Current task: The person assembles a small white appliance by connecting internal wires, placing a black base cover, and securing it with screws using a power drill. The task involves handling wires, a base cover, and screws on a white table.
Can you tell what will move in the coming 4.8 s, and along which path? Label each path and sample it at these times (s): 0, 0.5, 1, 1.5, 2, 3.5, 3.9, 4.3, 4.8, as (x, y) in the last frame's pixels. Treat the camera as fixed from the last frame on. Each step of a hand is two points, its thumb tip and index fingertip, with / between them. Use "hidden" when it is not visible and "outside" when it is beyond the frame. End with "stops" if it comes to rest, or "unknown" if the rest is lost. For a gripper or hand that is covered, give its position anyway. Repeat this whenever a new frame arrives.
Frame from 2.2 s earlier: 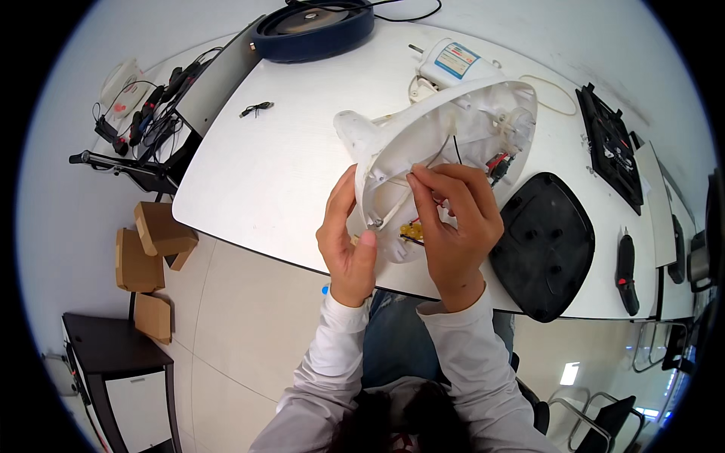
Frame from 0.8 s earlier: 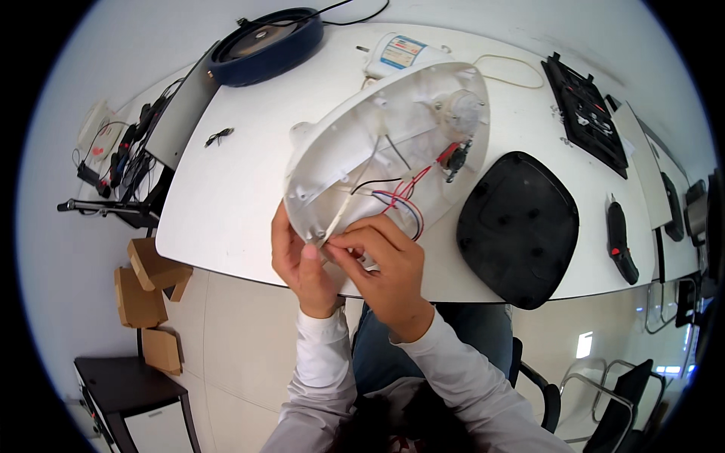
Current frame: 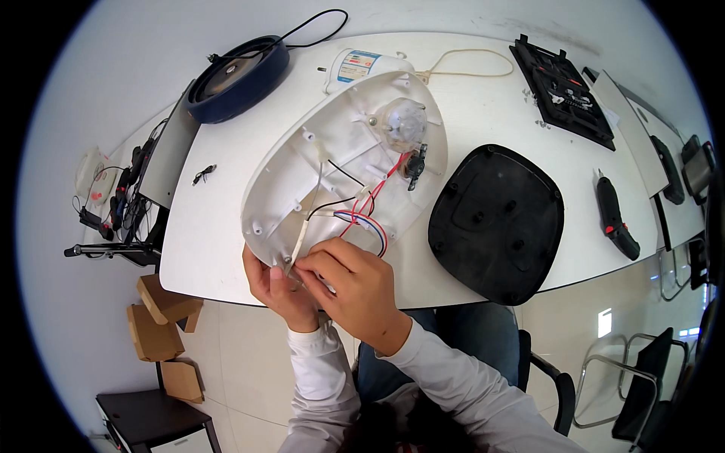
white plastic appliance housing with wires: (343, 172) (343, 173) (342, 173) (333, 178) (328, 180) stops
small screw: hidden hidden hidden hidden (388, 153) (440, 128) (412, 139) stops
left hand: (272, 266)/(259, 227) (270, 263)/(258, 227) (264, 268)/(246, 232) (248, 263)/(220, 238) (246, 265)/(223, 239) (244, 266)/(223, 244) stops
right hand: (307, 267)/(308, 264) (307, 270)/(306, 266) (307, 274)/(307, 267) (330, 276)/(329, 268) (401, 159)/(404, 151) (445, 137)/(447, 130) (421, 147)/(424, 137) (415, 145)/(420, 136) (414, 142)/(417, 134)

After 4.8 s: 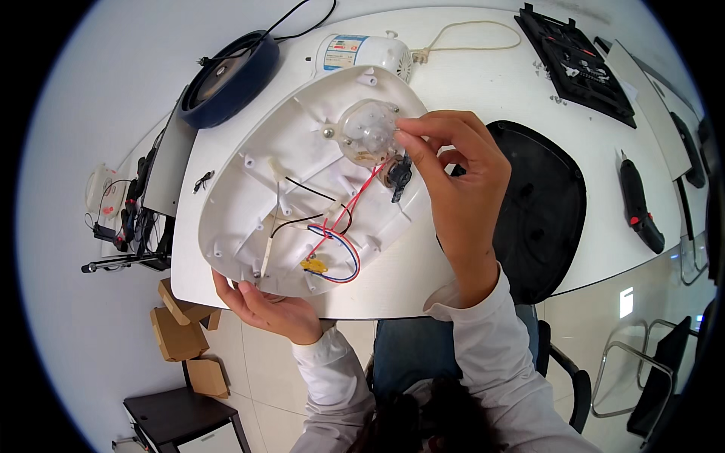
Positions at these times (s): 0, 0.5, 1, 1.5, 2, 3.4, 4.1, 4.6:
small screw: (395, 129) (396, 129) (398, 132) (382, 248) (378, 251) stops
right hand: (403, 135)/(406, 126) (401, 136)/(404, 127) (405, 141)/(407, 129) (391, 253)/(396, 247) (386, 253)/(391, 250) (389, 256)/(395, 253) stops

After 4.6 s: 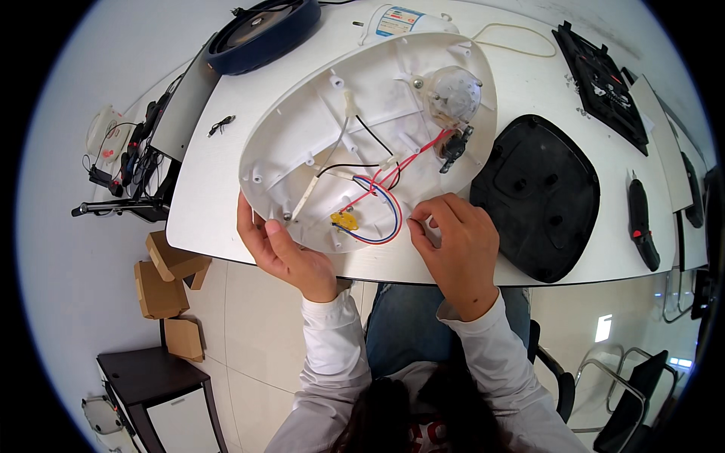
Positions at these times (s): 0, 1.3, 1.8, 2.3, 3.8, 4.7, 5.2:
left hand: (264, 219)/(239, 189) (258, 221)/(239, 192) (258, 220)/(237, 190) (247, 224)/(235, 190) (256, 223)/(238, 188) stops
right hand: (417, 222)/(425, 220) (451, 222)/(462, 221) (592, 141)/(598, 142) (586, 129)/(586, 126) (464, 155)/(470, 151) (469, 149)/(474, 144) (470, 156)/(474, 152)

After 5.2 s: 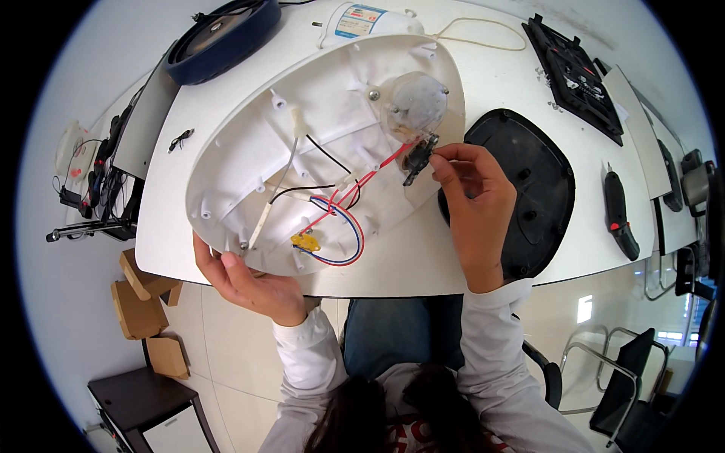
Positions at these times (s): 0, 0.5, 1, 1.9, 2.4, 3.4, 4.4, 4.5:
left hand: (218, 254)/(197, 221) (217, 254)/(197, 220) (215, 257)/(201, 218) (228, 247)/(209, 212) (233, 245)/(213, 209) stops
right hand: (436, 162)/(440, 157) (432, 162)/(440, 156) (428, 160)/(437, 157) (439, 153)/(446, 148) (447, 73)/(452, 65) (439, 63)/(448, 61) (474, 157)/(483, 143) (452, 170)/(459, 158)

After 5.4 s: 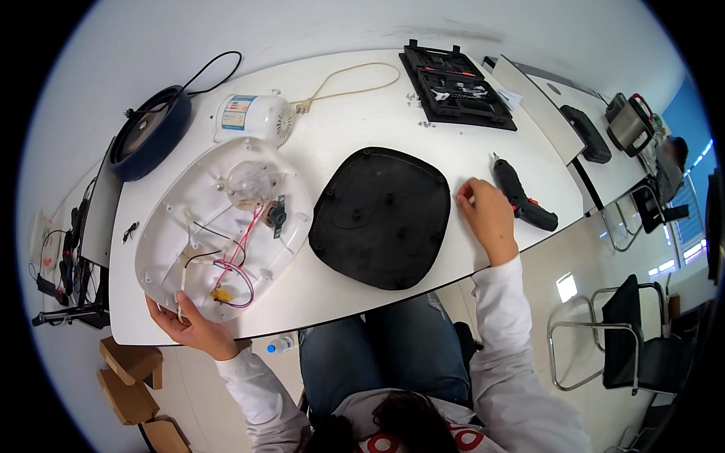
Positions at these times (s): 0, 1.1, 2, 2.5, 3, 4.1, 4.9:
black base cover: (381, 217) (381, 217) (381, 217) (381, 217) (381, 217) (414, 229) (252, 268)
left hand: (175, 292)/(150, 288) (166, 302)/(144, 302) (164, 304)/(142, 307) (165, 306)/(143, 309) (176, 293)/(151, 289) (199, 308)/(144, 312) (216, 323)/(179, 303)
right hand: (461, 196)/(466, 195) (466, 137)/(468, 135) (455, 107)/(456, 105) (457, 105)/(456, 101) (433, 120)/(431, 108) (486, 167)/(467, 153) (349, 176)/(352, 136)

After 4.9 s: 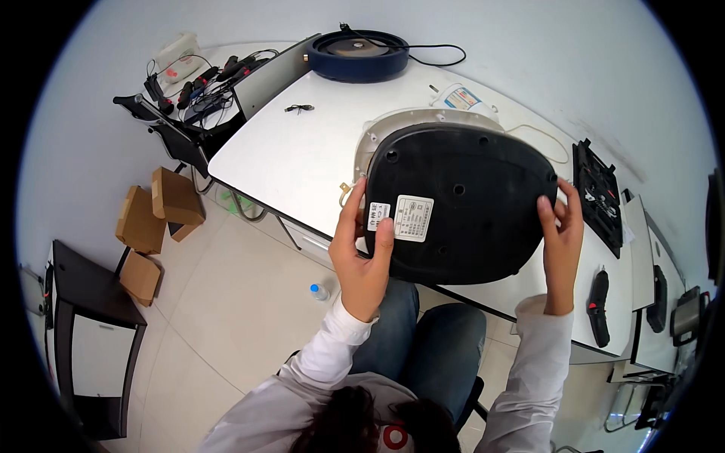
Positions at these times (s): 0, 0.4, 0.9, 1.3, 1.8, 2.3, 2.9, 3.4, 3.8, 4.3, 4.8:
white plastic appliance housing with wires: (402, 120) (414, 117) (426, 113) (426, 112) (428, 108) (430, 108) (430, 109) (430, 109) (430, 99) (442, 102) (438, 109)
black base cover: (459, 204) (436, 180) (433, 181) (432, 177) (428, 174) (427, 172) (423, 173) (419, 173) (417, 167) (430, 169) (428, 174)
left hand: (388, 219)/(360, 182) (377, 206)/(354, 168) (374, 206)/(350, 172) (372, 205)/(352, 171) (370, 202)/(351, 171) (369, 200)/(346, 172) (360, 196)/(340, 167) (354, 188)/(330, 159) (352, 171)/(329, 140) (366, 169)/(350, 136) (370, 169)/(346, 137)
right hand: (540, 199)/(549, 178) (514, 160)/(514, 150) (507, 162)/(509, 152) (505, 158)/(508, 149) (503, 153)/(508, 144) (500, 152)/(506, 140) (497, 153)/(503, 136) (494, 154)/(501, 137) (499, 146)/(501, 129) (505, 149)/(506, 133) (500, 157)/(504, 141)

